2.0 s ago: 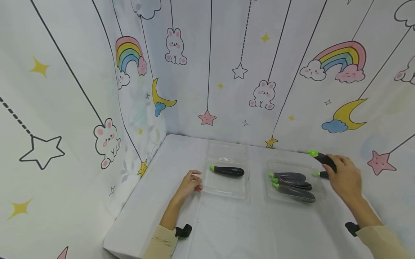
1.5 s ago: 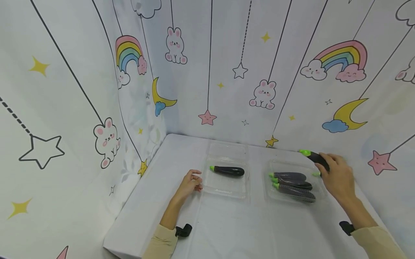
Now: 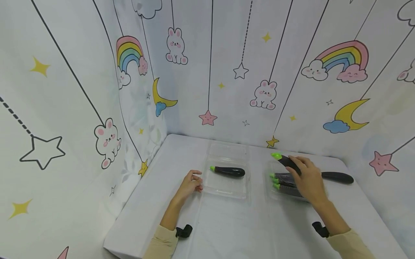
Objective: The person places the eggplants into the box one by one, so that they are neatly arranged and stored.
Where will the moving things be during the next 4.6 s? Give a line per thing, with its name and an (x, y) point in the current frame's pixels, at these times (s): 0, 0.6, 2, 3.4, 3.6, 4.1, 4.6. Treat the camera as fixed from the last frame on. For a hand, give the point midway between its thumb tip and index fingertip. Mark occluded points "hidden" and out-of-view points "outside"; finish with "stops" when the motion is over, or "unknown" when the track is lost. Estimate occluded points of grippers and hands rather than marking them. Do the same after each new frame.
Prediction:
dark purple eggplant with green stem: (289, 163) (278, 165) (252, 165) (228, 171) (227, 172) (226, 173) (227, 176)
right hand: (291, 164) (281, 166) (254, 166) (230, 171) (230, 172) (228, 175) (228, 177)

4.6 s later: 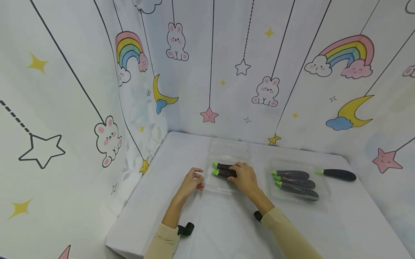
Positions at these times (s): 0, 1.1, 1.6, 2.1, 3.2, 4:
right hand: (230, 175) (233, 174) (238, 169) (247, 165) (267, 160) (285, 160)

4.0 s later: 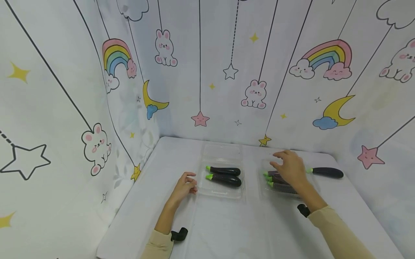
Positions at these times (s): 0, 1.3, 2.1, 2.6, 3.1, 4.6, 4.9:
dark purple eggplant with green stem: (326, 172) (326, 172) (326, 172) (322, 170) (322, 170) (327, 164) (327, 159)
right hand: (274, 160) (305, 161) (324, 162) (328, 168) (327, 170) (333, 167) (334, 161)

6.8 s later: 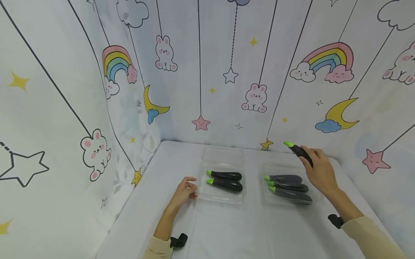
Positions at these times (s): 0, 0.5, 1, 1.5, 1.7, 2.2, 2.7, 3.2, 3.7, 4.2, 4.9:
dark purple eggplant with green stem: (300, 153) (289, 157) (273, 165) (259, 170) (253, 172) (238, 177) (230, 179) (225, 182) (222, 188) (222, 191) (223, 193)
right hand: (304, 153) (293, 157) (277, 165) (262, 170) (256, 171) (241, 177) (233, 180) (227, 183) (223, 190) (223, 192) (237, 174)

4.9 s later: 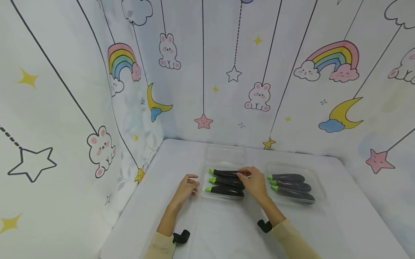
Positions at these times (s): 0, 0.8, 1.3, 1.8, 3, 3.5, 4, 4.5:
left hand: (199, 180) (200, 163) (204, 161) stops
right hand: (240, 173) (254, 164) (252, 166) (251, 165) (251, 166) (250, 168) (248, 169) (251, 165)

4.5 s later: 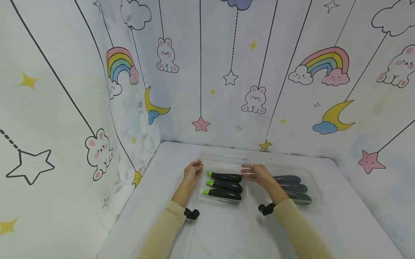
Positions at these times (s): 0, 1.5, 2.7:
left hand: (203, 164) (195, 170) (196, 191)
right hand: (248, 167) (250, 172) (249, 200)

